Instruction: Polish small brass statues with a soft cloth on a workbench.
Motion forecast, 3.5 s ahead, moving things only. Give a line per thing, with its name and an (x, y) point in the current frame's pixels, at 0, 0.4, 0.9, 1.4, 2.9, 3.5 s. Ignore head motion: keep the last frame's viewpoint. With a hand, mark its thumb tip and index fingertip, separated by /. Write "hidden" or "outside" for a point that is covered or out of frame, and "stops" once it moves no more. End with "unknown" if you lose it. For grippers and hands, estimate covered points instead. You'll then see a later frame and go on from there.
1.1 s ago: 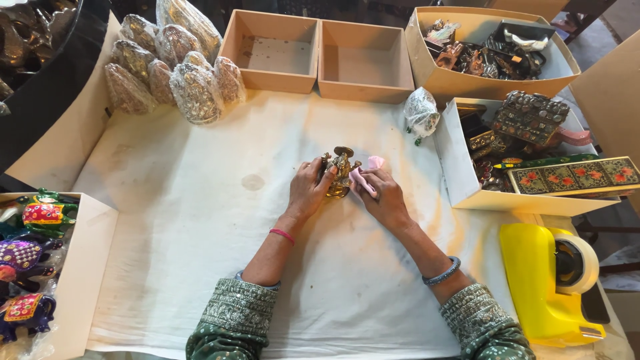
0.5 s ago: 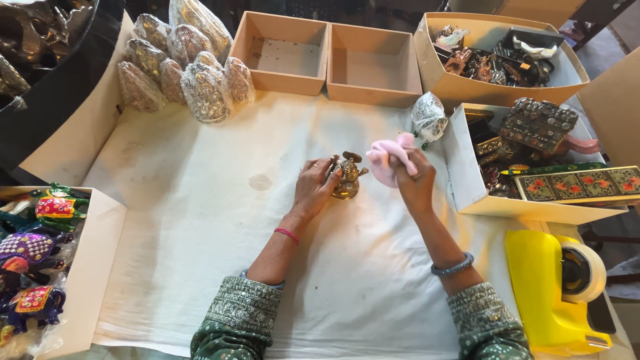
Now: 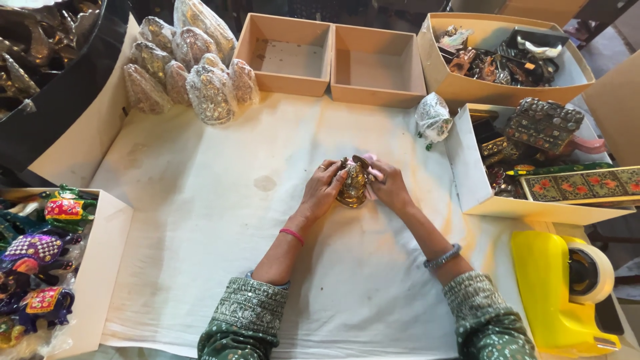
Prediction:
pink polishing cloth: (373, 172) (381, 188) (349, 160) (366, 163) (389, 185) (390, 182)
left hand: (345, 171)/(346, 163) (353, 179)/(349, 159) (369, 206)/(369, 167) (369, 204)/(364, 168) (359, 211)/(355, 160) (347, 225)/(331, 191)
right hand: (373, 179)/(366, 159) (383, 188)/(385, 183) (354, 169)/(350, 163) (367, 187)/(360, 166) (389, 185)/(390, 179) (391, 183)/(390, 177)

